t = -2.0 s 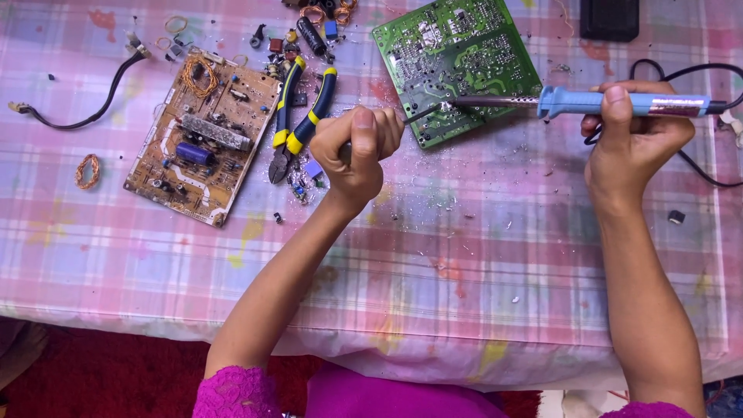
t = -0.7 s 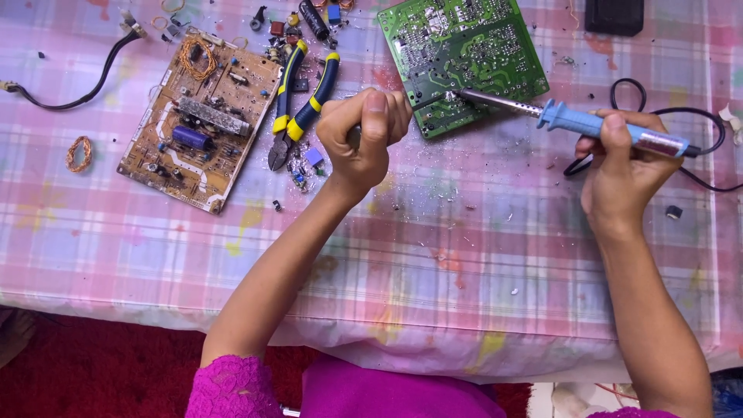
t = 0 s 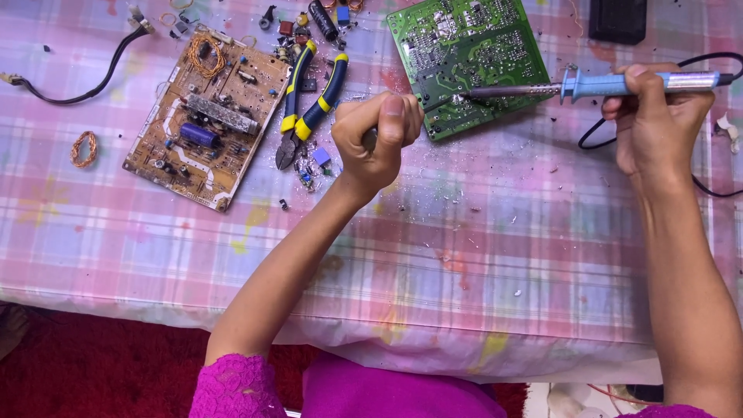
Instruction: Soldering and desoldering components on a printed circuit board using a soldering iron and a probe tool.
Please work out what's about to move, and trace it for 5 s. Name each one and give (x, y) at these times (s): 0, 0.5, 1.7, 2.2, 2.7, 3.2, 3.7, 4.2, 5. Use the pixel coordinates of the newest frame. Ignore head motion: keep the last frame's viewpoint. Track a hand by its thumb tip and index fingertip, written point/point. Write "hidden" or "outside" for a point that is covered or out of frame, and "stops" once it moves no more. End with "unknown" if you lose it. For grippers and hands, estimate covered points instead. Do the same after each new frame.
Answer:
blue soldering iron: (593, 86) (590, 97) (498, 185) (551, 149) (548, 156) (573, 136) (574, 134) (574, 132) (547, 152)
black and yellow screwdriver probe: (417, 114) (419, 123) (411, 128) stops
green circuit board: (469, 58) (469, 58) (469, 58) (469, 58) (469, 58) (469, 58) (462, 60) (457, 62) (442, 70)
left hand: (399, 101)/(397, 143) (409, 113)/(408, 152) stops
right hand: (630, 72)/(632, 82) (629, 84)/(631, 93) (498, 212)/(496, 204) (572, 156)/(580, 161) (562, 167)/(569, 166) (608, 140)/(606, 141) (609, 136)/(609, 137) (609, 134)/(608, 137) (559, 161)/(570, 159)

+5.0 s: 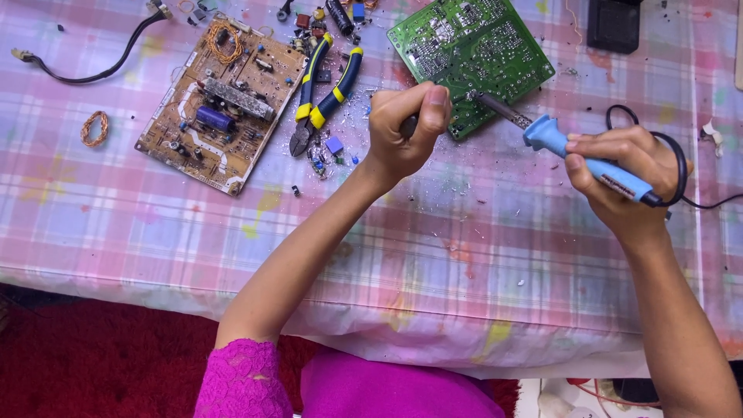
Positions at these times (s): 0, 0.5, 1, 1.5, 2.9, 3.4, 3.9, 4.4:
blue soldering iron: (556, 142) (585, 128) (590, 121) (585, 127) (535, 171) (586, 128) stops
black and yellow screwdriver probe: (440, 110) (440, 110) (446, 109) (445, 111) (446, 107) (453, 107) (456, 103) (451, 100)
left hand: (437, 93)/(434, 132) (439, 92)/(434, 130) (446, 96)/(442, 132) (445, 95)/(441, 131) (442, 91)/(439, 130) (452, 95)/(443, 133) (453, 107)/(444, 141) (449, 102)/(441, 140)
right hand: (567, 150)/(577, 149) (623, 126)/(619, 138) (629, 117)/(631, 133) (617, 129)/(619, 134) (540, 187)/(543, 186) (623, 128)/(617, 128) (619, 132)/(612, 132) (619, 130)/(617, 128)

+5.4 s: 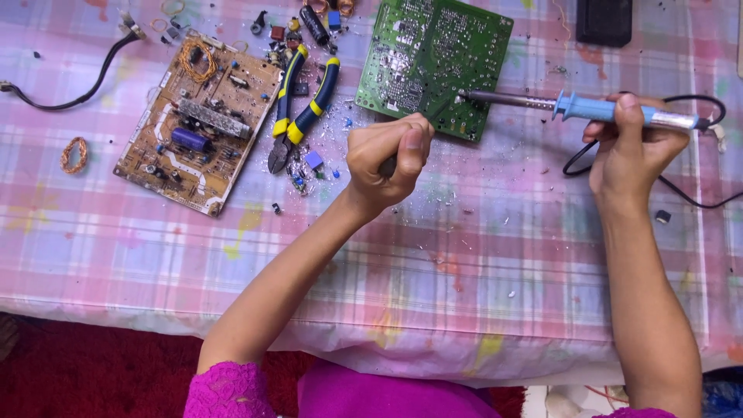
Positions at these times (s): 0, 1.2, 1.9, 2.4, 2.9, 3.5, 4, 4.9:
blue soldering iron: (583, 108) (581, 116) (594, 122) (582, 121) (583, 122) (575, 125) (579, 125) (573, 132)
black and yellow screwdriver probe: (424, 125) (423, 121) (428, 122) (429, 122) (429, 121) (429, 121) (427, 120) (442, 127)
green circuit board: (435, 64) (435, 64) (435, 64) (435, 64) (435, 64) (456, 58) (446, 59) (445, 62)
left hand: (417, 129)/(412, 164) (414, 124)/(411, 164) (416, 127)/(410, 165) (419, 126)/(412, 163) (410, 118)/(408, 149) (403, 115)/(399, 147) (397, 111)/(399, 145) (423, 141)/(418, 151)
right hand: (624, 98)/(620, 111) (618, 110)/(618, 121) (636, 119)/(627, 121) (622, 116)/(611, 124) (622, 117)/(612, 124) (614, 119)/(607, 125) (616, 120)/(609, 125) (606, 130)/(603, 135)

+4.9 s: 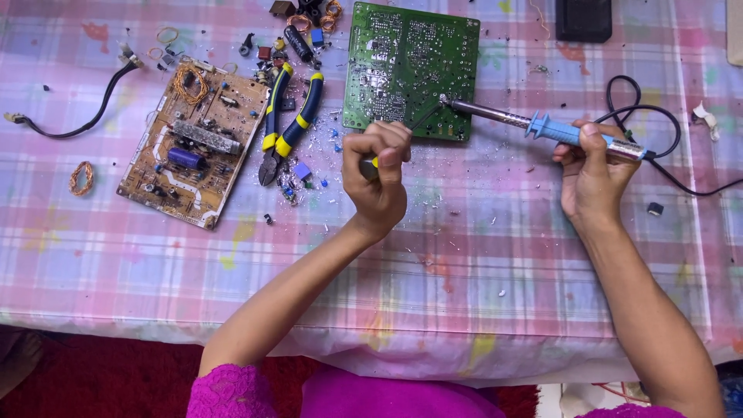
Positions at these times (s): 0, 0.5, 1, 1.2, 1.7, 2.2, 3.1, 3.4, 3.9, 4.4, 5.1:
blue soldering iron: (554, 130) (553, 133) (527, 166) (538, 158) (558, 124) (556, 133) (583, 121) (569, 152) (576, 105) (534, 113) (522, 132)
black and yellow screwdriver probe: (406, 135) (422, 144) (420, 143) (421, 142) (423, 141) (421, 134) (415, 129) (389, 117) (367, 117) (361, 117) (360, 122)
green circuit board: (412, 72) (414, 72) (414, 72) (414, 72) (414, 72) (414, 72) (410, 79) (439, 71) (440, 65) (424, 65) (424, 65)
left hand: (388, 148)/(387, 158) (422, 183)/(414, 181) (417, 185)/(411, 180) (418, 185)/(410, 180) (415, 179)/(405, 183) (407, 168)/(398, 173) (398, 154)/(394, 160) (357, 110)/(356, 119) (337, 126)/(340, 133) (344, 136)/(344, 142) (347, 142)/(347, 144)
right hand: (586, 126)/(584, 131) (585, 136)/(585, 136) (541, 184)/(541, 176) (555, 174)/(557, 167) (593, 120)/(593, 127) (589, 132)/(586, 133) (622, 118)/(613, 120) (603, 140)/(592, 144) (616, 95)/(624, 101) (566, 103)/(566, 110) (552, 135)/(553, 138)

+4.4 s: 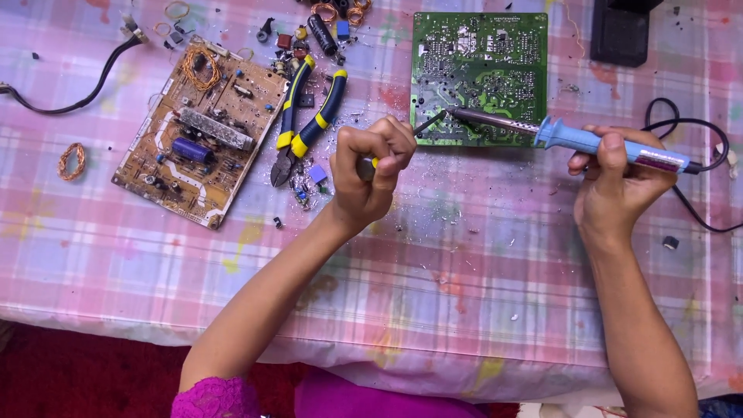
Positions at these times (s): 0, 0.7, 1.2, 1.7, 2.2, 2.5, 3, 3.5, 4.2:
blue soldering iron: (571, 138) (559, 158) (556, 161) (566, 152) (572, 149) (567, 152) (583, 149) (571, 154) (573, 154)
black and yellow screwdriver probe: (409, 137) (408, 142) (409, 143) (406, 144) (415, 155) (422, 159) stops
left hand: (390, 157)/(385, 160) (393, 165)/(387, 163) (395, 166)/(390, 164) (394, 165)/(389, 162) (409, 193)/(404, 188) (400, 200)/(397, 188) (413, 205)/(407, 192) stops
right hand: (610, 133)/(606, 138) (592, 165)/(590, 168) (585, 170)/(585, 169) (605, 155)/(602, 154) (611, 146)/(603, 152) (606, 148)/(595, 151) (625, 150)/(612, 155) (611, 151)/(603, 153) (615, 153)/(603, 155)

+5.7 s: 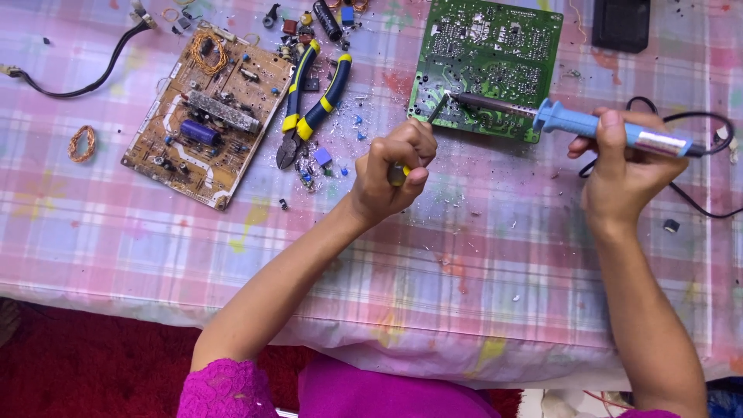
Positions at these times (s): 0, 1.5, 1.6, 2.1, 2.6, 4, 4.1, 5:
blue soldering iron: (569, 121) (521, 14) (521, 12) (539, 21) (563, 48) (569, 113) (568, 112) (575, 114)
black and yellow screwdriver probe: (424, 130) (394, 95) (390, 95) (397, 95) (405, 98) stops
left hand: (420, 173)/(411, 165) (377, 135)/(376, 137) (368, 122)/(368, 130) (367, 123)/(367, 127) (372, 127)/(369, 133) stops
right hand: (607, 110)/(601, 118) (517, 9)/outside outside (529, 18)/(539, 11) (575, 25)/(581, 27) (604, 104)/(595, 111) (603, 104)/(594, 111) (614, 101)/(602, 114)

